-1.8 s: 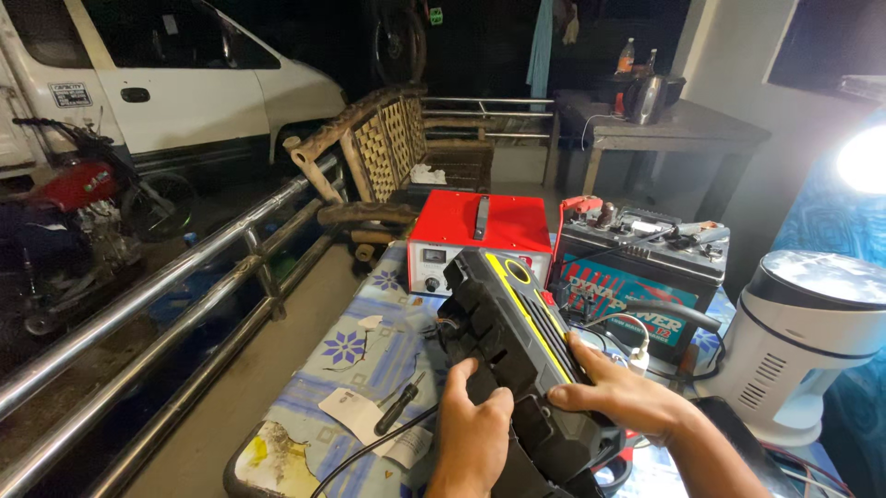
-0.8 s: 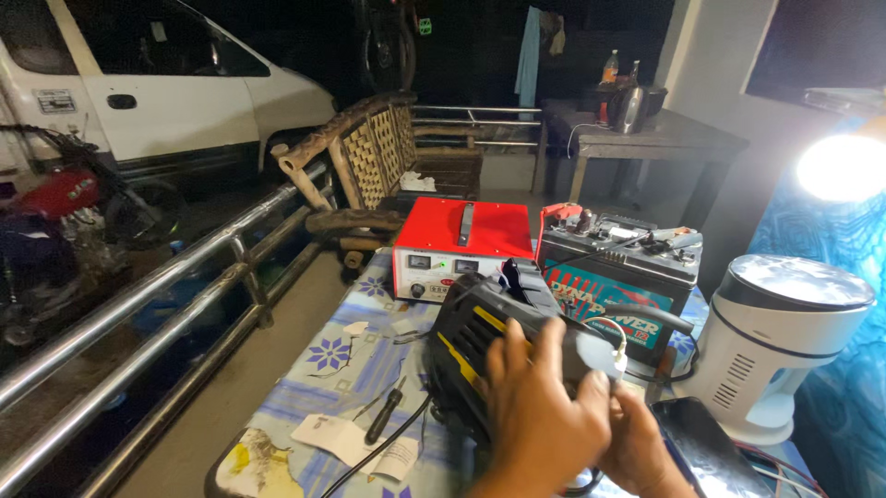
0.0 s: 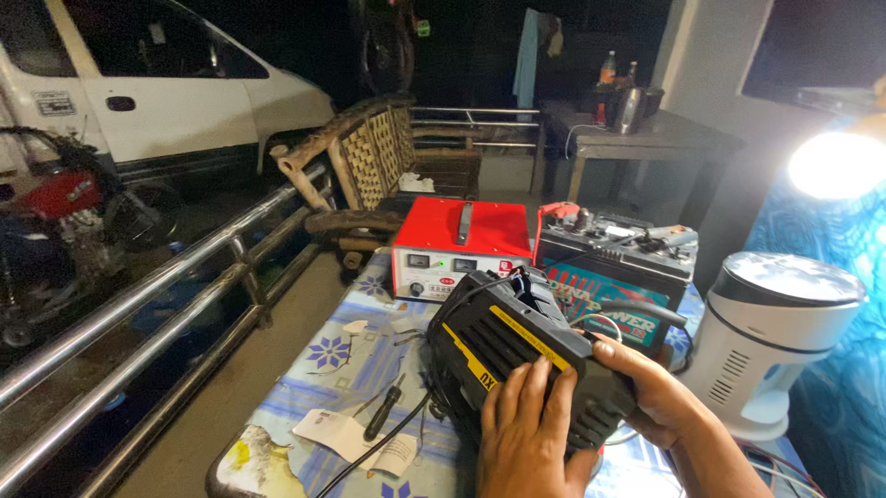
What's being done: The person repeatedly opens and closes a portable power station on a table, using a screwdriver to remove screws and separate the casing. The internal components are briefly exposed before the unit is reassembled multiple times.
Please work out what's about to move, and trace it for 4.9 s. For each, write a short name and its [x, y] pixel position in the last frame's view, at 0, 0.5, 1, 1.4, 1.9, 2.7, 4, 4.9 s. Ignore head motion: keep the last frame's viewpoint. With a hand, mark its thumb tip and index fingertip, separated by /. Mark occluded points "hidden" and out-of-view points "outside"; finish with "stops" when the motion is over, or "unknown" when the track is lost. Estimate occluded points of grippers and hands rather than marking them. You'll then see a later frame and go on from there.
black and yellow KOOXU power unit: [523, 367] [454, 370] [464, 370] [476, 374] [459, 360] [461, 364] [475, 367] [473, 361]
left hand: [595, 461]/[569, 369] [483, 376]/[415, 332] [486, 339]/[410, 314] [486, 334]/[426, 300] [552, 424]/[529, 343] [537, 428]/[511, 359] [560, 430]/[537, 349] [575, 419]/[538, 349]
right hand: [605, 345]/[572, 341] [500, 366]/[488, 333] [544, 390]/[526, 334] [538, 449]/[536, 318] [530, 448]/[520, 321] [527, 426]/[524, 326] [557, 402]/[552, 325] [617, 390]/[571, 334]

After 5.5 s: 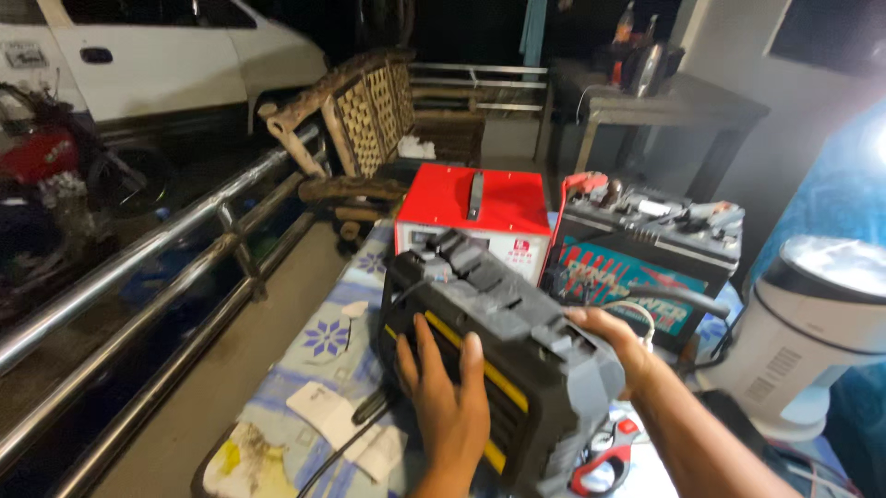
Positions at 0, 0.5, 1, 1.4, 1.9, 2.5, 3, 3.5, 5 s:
black and yellow KOOXU power unit: [498, 360] [509, 357] [511, 350] [534, 334] [529, 342] [534, 347] stops
black-handled screwdriver: [371, 407] [371, 407] [371, 407] [403, 380] [406, 356] [413, 312] [525, 296] [565, 302] [531, 293]
left hand: [477, 346]/[416, 320] [522, 368]/[444, 336] [471, 373]/[446, 347] [394, 381]/[386, 371] [387, 381]/[375, 374] [415, 325]/[403, 315] [534, 307]/[524, 286] [564, 320]/[555, 296] [538, 301]/[526, 285]
right hand: [574, 311]/[543, 329] [577, 315]/[577, 301] [570, 355]/[569, 292] [586, 321]/[589, 271] [577, 333]/[601, 286] [577, 337]/[601, 291] [572, 340]/[597, 294] [573, 337]/[597, 295] [565, 344]/[591, 299]

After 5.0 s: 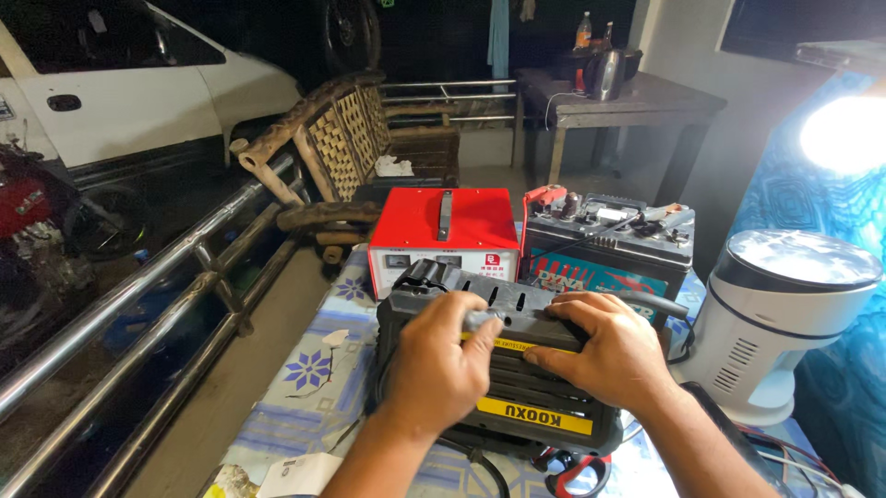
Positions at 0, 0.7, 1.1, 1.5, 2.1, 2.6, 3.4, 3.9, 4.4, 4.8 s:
black-handled screwdriver: [479, 320] [454, 320] [485, 317] [488, 320] [493, 324] [497, 327] [497, 328] [490, 335] [485, 337] [480, 338]
left hand: [496, 321]/[483, 307] [474, 321]/[460, 308] [506, 321]/[489, 309] [522, 332]/[505, 328] [514, 335]/[491, 339] [500, 340]/[486, 332] [502, 344]/[478, 337] [496, 342]/[469, 345] [505, 341]/[481, 342] [479, 362]/[477, 348]
right hand: [532, 358]/[554, 311] [538, 347]/[564, 301] [542, 349]/[565, 303] [536, 350]/[558, 306] [531, 356]/[554, 310] [527, 363]/[551, 310] [526, 367]/[549, 319] [520, 374]/[543, 324] [521, 376]/[543, 329] [520, 380]/[544, 331]

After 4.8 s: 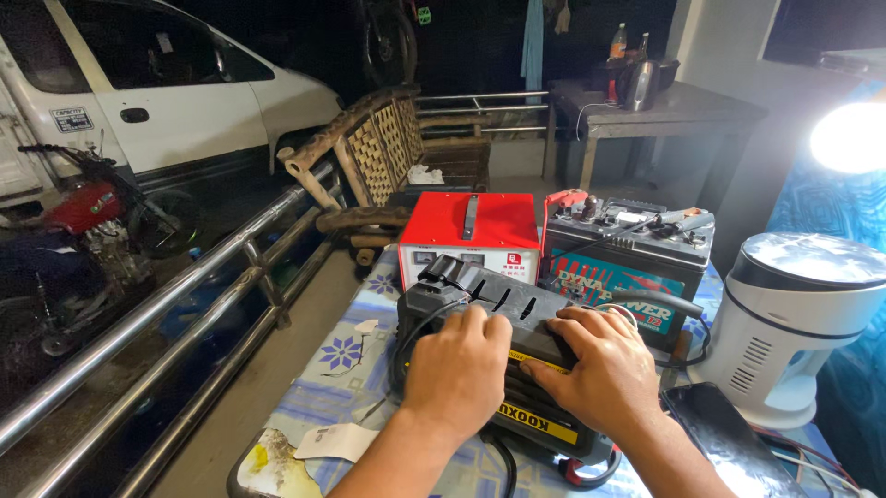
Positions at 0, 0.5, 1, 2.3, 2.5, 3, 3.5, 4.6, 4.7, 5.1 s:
left hand: [492, 348]/[490, 336] [493, 334]/[463, 335] [500, 336]/[477, 333] [500, 320]/[478, 314] [482, 350]/[481, 333] [489, 344]/[482, 333] [483, 356]/[481, 345] [482, 354]/[486, 348] [478, 361]/[484, 350] [487, 360]/[486, 346]
right hand: [530, 368]/[554, 324] [527, 367]/[550, 323] [528, 368]/[549, 324] [527, 371]/[546, 326] [525, 371]/[546, 328] [525, 372]/[544, 330] [525, 375]/[545, 333] [540, 341]/[555, 342] [543, 342]/[549, 317] [526, 385]/[536, 312]

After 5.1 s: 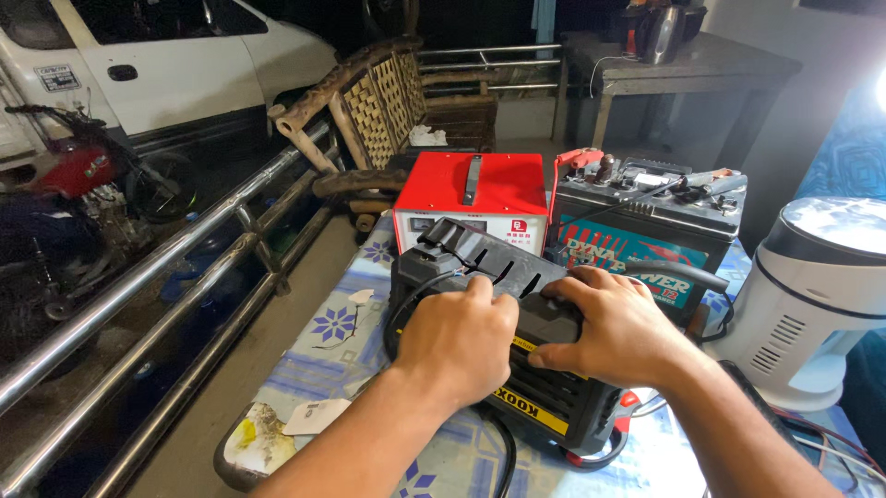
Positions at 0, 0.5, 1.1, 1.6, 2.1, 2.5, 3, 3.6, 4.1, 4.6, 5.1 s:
left hand: [494, 336]/[493, 322] [486, 314]/[481, 289] [497, 298]/[478, 290] [495, 309]/[479, 307] [485, 315]/[484, 304] [477, 332]/[485, 308] [474, 329]/[484, 305] [477, 320]/[477, 289] [488, 302]/[480, 297] [484, 318]/[480, 299] [479, 312]/[476, 296]

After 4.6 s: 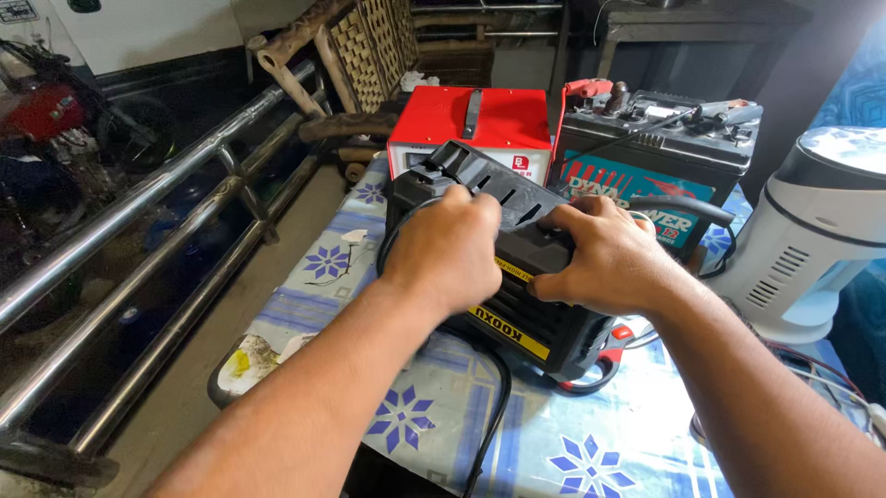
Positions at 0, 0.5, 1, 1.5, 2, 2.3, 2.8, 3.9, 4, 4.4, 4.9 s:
left hand: [483, 246]/[479, 227] [478, 241]/[474, 225] [481, 252]/[481, 230] [482, 246]/[472, 231] [468, 247]/[473, 235] [476, 249]/[480, 234] [491, 241]/[485, 220] [491, 219]/[473, 222] [495, 229]/[478, 225] [480, 248]/[479, 244] [495, 247]/[489, 225]

